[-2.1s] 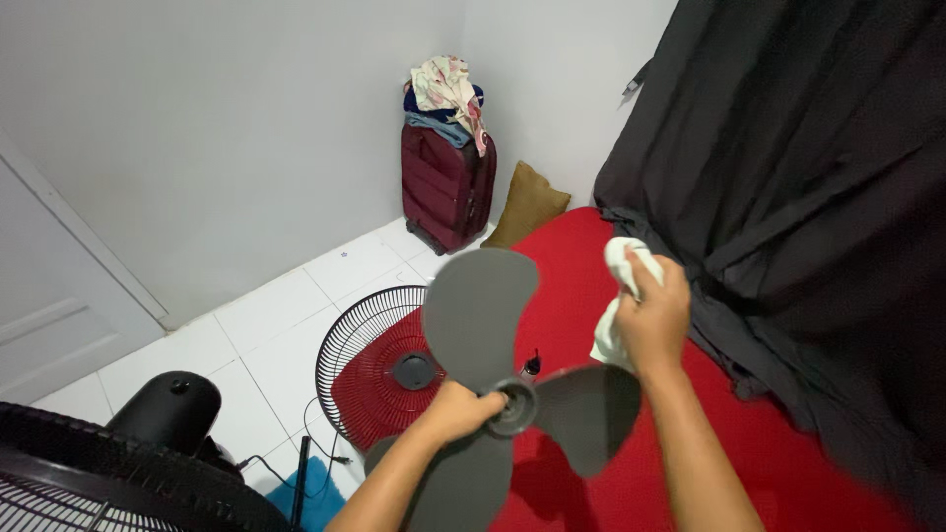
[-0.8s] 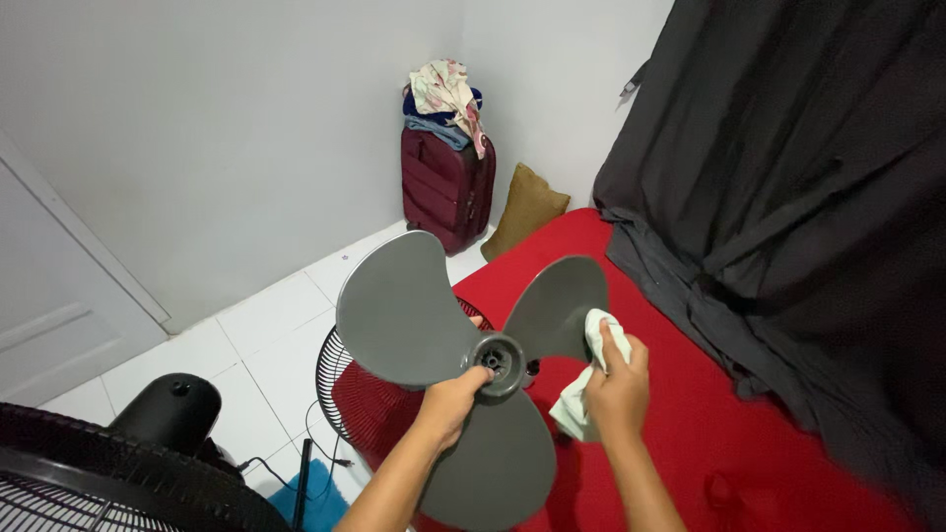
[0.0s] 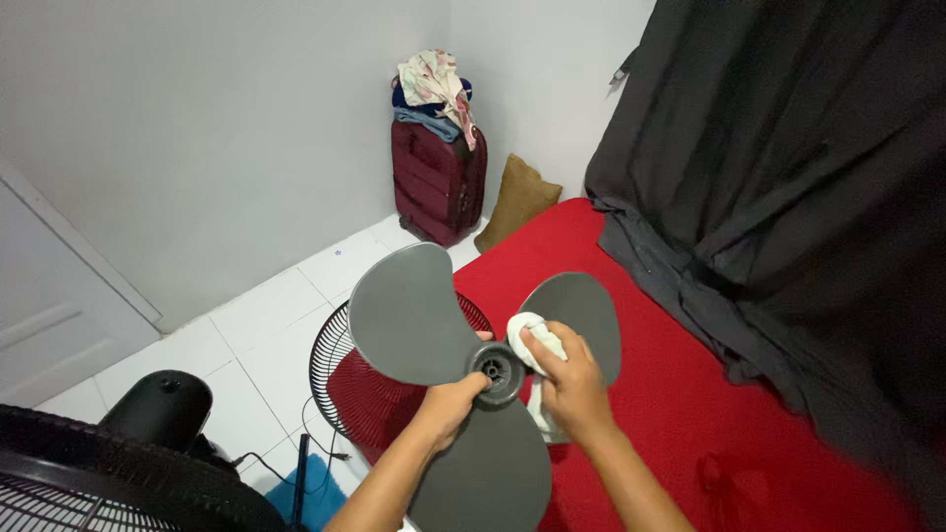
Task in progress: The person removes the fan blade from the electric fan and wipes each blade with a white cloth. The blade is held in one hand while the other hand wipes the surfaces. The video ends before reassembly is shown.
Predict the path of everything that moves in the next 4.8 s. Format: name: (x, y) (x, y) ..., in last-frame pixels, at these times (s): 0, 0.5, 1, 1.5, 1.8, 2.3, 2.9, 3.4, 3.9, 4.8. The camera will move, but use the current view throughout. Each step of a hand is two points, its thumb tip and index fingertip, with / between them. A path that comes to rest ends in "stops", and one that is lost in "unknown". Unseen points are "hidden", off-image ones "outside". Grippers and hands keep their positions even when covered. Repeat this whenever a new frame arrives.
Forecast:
gray three-blade fan propeller: (495, 374) (490, 364) (472, 335) (444, 305) (470, 296) (479, 289) (470, 290) (474, 306) (490, 307) (496, 340)
white cloth: (537, 358) (533, 352) (587, 366) (494, 424) (534, 352) (569, 350) (564, 363) (517, 396) (533, 356) (571, 339)
left hand: (487, 378)/(489, 336) (483, 370)/(484, 331) (467, 337)/(454, 315) (420, 302)/(420, 287) (452, 295)/(453, 279) (465, 284)/(458, 269) (453, 286)/(447, 272) (457, 299)/(450, 282) (475, 303)/(467, 288) (489, 330)/(482, 311)
right hand: (552, 371)/(522, 333) (548, 379)/(523, 334) (596, 366)/(586, 329) (507, 430)/(472, 395) (538, 355)/(514, 315) (577, 345)/(553, 306) (573, 358)/(547, 320) (526, 403)/(499, 359) (536, 351)/(525, 309) (584, 344)/(559, 303)

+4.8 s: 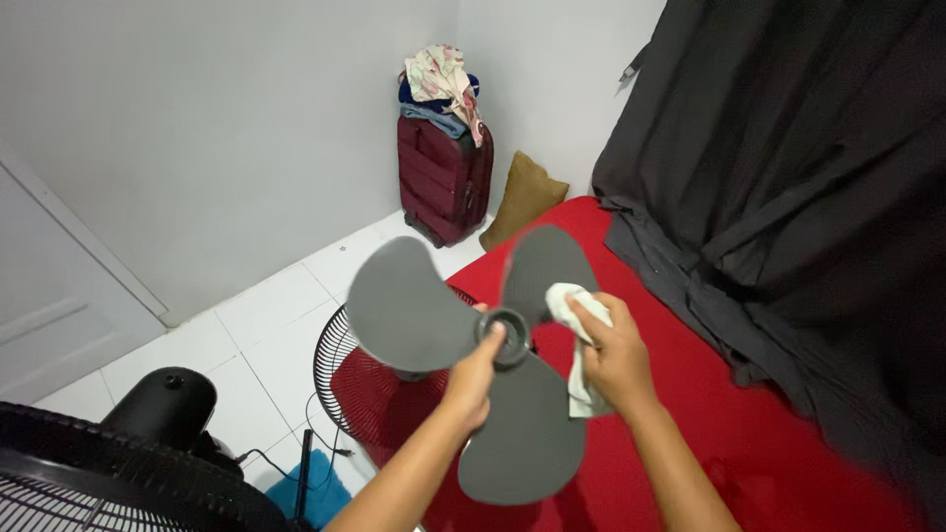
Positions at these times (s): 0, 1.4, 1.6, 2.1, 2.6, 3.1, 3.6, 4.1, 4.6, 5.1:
gray three-blade fan propeller: (503, 337) (520, 379) (521, 395) (541, 424) (553, 429) (538, 425) (540, 428) (510, 368) (511, 378) (495, 363)
white cloth: (579, 337) (585, 352) (633, 331) (500, 341) (573, 293) (494, 335) (573, 283) (566, 346) (594, 349) (582, 383)
left hand: (496, 327)/(489, 308) (514, 392)/(516, 350) (516, 406)/(529, 362) (535, 420)/(549, 393) (542, 434)/(552, 414) (527, 425)/(539, 402) (531, 429)/(552, 388) (499, 375)/(501, 349) (507, 390)/(511, 347) (490, 372)/(490, 333)
right hand: (592, 342)/(568, 301) (602, 344)/(587, 301) (646, 313)/(636, 269) (520, 363)/(470, 341) (580, 307)/(565, 254) (500, 347)/(464, 331) (580, 295)/(565, 250) (578, 353)/(571, 311) (596, 334)/(618, 297) (588, 381)/(590, 341)

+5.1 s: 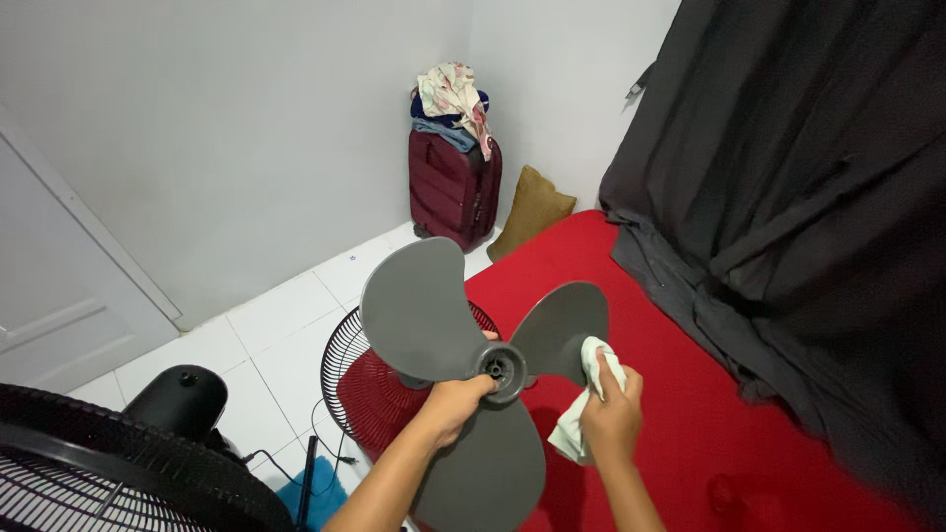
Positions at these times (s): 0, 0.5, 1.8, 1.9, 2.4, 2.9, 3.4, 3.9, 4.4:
gray three-blade fan propeller: (500, 371) (513, 394) (514, 360) (521, 363) (490, 420) (516, 383) (511, 397) (514, 397) (500, 347)
white cloth: (587, 393) (596, 368) (604, 459) (626, 454) (634, 403) (559, 351) (565, 371) (594, 376) (574, 394)
left hand: (495, 380)/(495, 341) (507, 404)/(512, 359) (483, 422)/(485, 433) (475, 402)/(472, 401) (498, 412)/(510, 385) (513, 394)/(515, 352) (506, 411)/(511, 366) (512, 411)/(516, 393) (499, 340)/(485, 318)
right hand: (593, 391)/(595, 351) (608, 360)/(604, 321) (579, 434)/(576, 409) (596, 428)/(586, 399) (602, 399)/(602, 359) (564, 368)/(555, 326) (575, 370)/(568, 329) (611, 350)/(632, 325) (584, 392)/(587, 355)

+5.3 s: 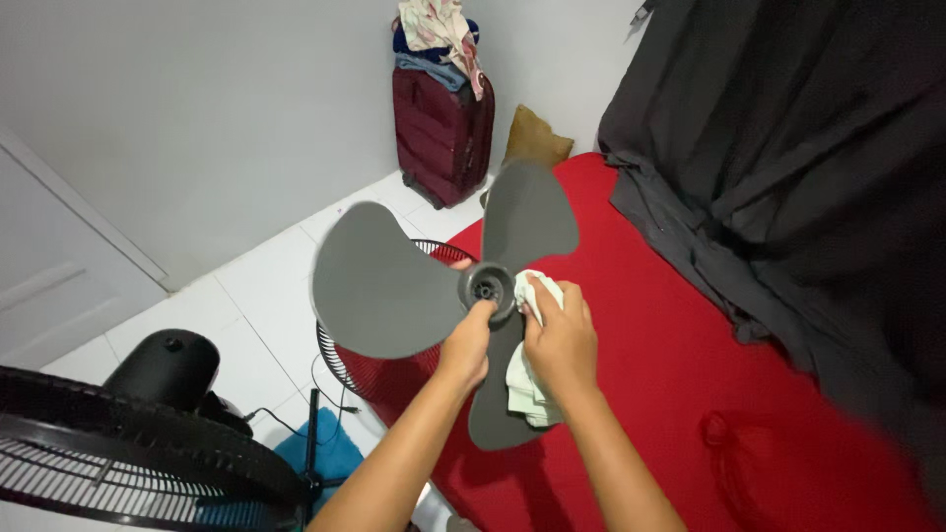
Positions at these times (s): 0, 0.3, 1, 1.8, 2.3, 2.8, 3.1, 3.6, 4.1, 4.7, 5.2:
gray three-blade fan propeller: (486, 290) (462, 273) (420, 255) (454, 281) (447, 280) (479, 303) (448, 315) (479, 293) (455, 285) (470, 301) (516, 324)
white cloth: (532, 347) (552, 354) (546, 375) (521, 394) (567, 387) (529, 378) (504, 395) (543, 355) (563, 357) (546, 382) (592, 275)
left hand: (494, 302)/(468, 266) (467, 286)/(437, 259) (428, 258)/(432, 252) (460, 287)/(440, 270) (450, 285)/(442, 272) (463, 308)/(437, 324) (449, 291)/(458, 301) (474, 299)/(477, 294) (436, 285)/(450, 284) (449, 287)/(458, 280) (500, 304)/(511, 295)
right hand: (530, 308)/(531, 276) (561, 311)/(570, 283) (549, 371)/(552, 330) (533, 405)/(496, 369) (589, 352)/(573, 342) (527, 390)/(518, 346) (492, 421)/(479, 383) (520, 349)/(531, 317) (562, 342)/(567, 313) (543, 369)/(540, 336) (572, 284)/(578, 250)

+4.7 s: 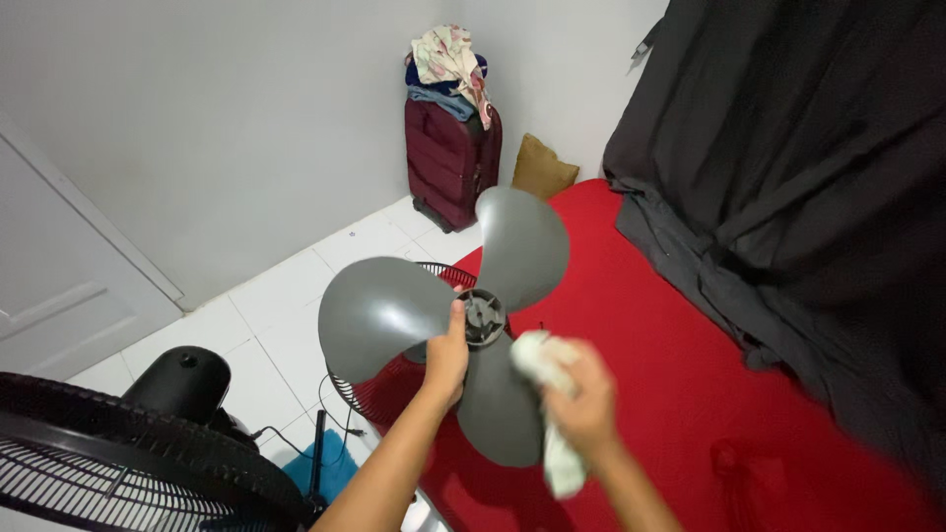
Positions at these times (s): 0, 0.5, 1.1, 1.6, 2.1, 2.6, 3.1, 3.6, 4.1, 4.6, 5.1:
gray three-blade fan propeller: (477, 318) (522, 340) (527, 355) (533, 363) (525, 343) (529, 362) (528, 358) (537, 370) (544, 407) (551, 405) (544, 412)
white cloth: (551, 399) (597, 293) (597, 312) (620, 314) (612, 314) (586, 321) (583, 353) (522, 324) (524, 302) (571, 296) (537, 303)
left hand: (457, 304)/(465, 297) (507, 321)/(518, 313) (519, 331)/(525, 316) (531, 342)/(536, 324) (514, 324)/(522, 307) (527, 345)/(533, 326) (526, 340)/(532, 321) (562, 360)/(574, 330) (558, 402)/(559, 382) (565, 386)/(569, 349) (550, 400)/(548, 390)
right hand: (549, 385)/(546, 353) (577, 302)/(584, 268) (594, 289)/(597, 260) (620, 281)/(637, 251) (618, 302)/(625, 271) (590, 328)/(575, 293) (583, 352)/(582, 319) (535, 347)/(510, 311) (527, 320)/(509, 277) (565, 284)/(570, 244) (536, 310)/(522, 274)

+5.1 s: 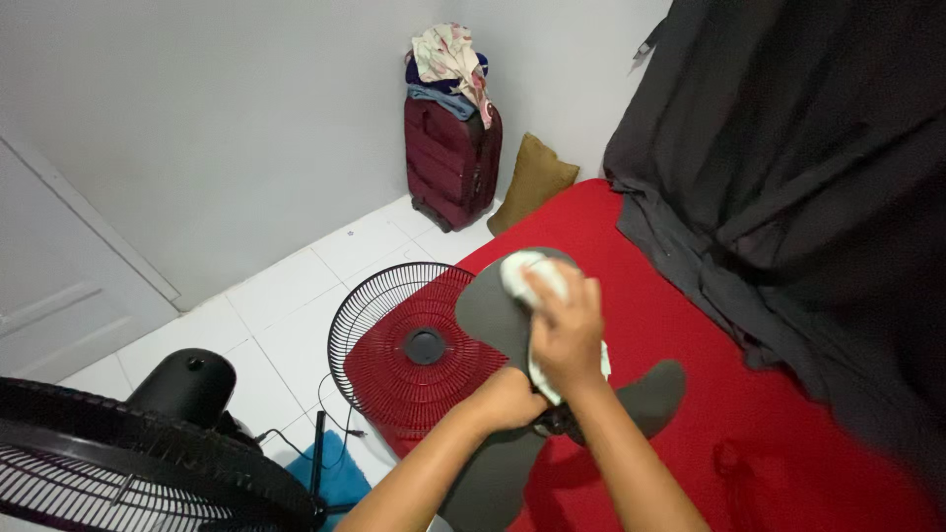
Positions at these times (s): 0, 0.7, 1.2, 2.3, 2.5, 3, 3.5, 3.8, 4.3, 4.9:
gray three-blade fan propeller: (547, 411) (541, 423) (530, 416) (518, 419) (528, 450) (540, 434) (538, 430) (536, 421) (540, 414) (527, 384)
white cloth: (541, 301) (543, 290) (554, 309) (545, 355) (580, 318) (553, 311) (527, 312) (565, 300) (543, 291) (658, 271)
left hand: (553, 398)/(550, 388) (550, 414)/(521, 397) (539, 404)/(534, 383) (526, 404)/(528, 382) (543, 441)/(546, 407) (551, 423)/(527, 407) (552, 417)/(555, 396) (548, 410)/(532, 395) (547, 405)/(519, 396) (531, 371)/(519, 349)
right hand: (540, 309)/(526, 273) (541, 298)/(509, 269) (573, 327)/(539, 305) (564, 370)/(531, 357) (592, 318)/(559, 290) (549, 315)/(537, 281) (525, 318)/(504, 291) (559, 282)/(568, 251) (534, 296)/(522, 263) (685, 228)/(688, 223)

